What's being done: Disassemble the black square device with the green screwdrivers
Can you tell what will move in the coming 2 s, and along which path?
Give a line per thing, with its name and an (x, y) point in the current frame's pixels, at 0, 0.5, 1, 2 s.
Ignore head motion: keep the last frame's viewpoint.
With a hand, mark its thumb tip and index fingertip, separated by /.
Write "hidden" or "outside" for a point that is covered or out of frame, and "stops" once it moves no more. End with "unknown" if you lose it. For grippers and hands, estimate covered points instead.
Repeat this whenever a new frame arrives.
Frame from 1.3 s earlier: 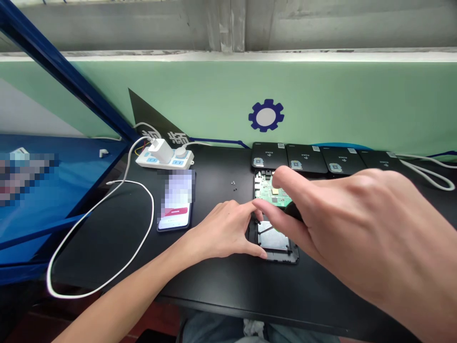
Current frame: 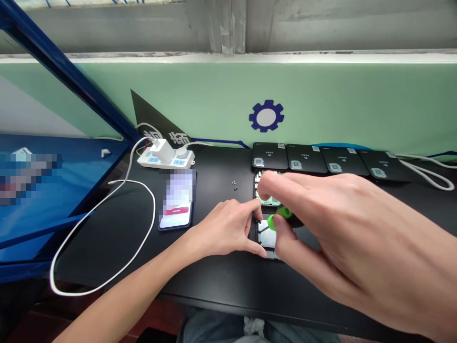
green and black screwdriver: (286, 217) (289, 219) (298, 221) (293, 212)
right hand: (275, 218)/(286, 229) (276, 220)/(292, 232) (281, 220)/(294, 229) (288, 218)/(308, 239)

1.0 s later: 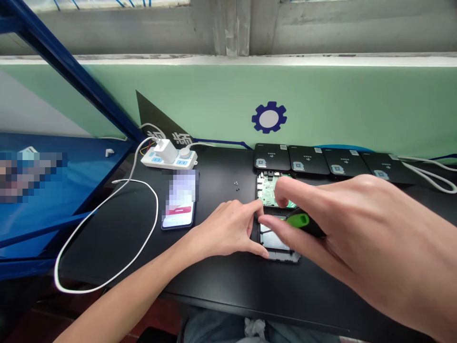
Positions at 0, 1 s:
green and black screwdriver: (301, 222) (297, 212)
right hand: (285, 221)/(298, 230) (291, 218)/(312, 240)

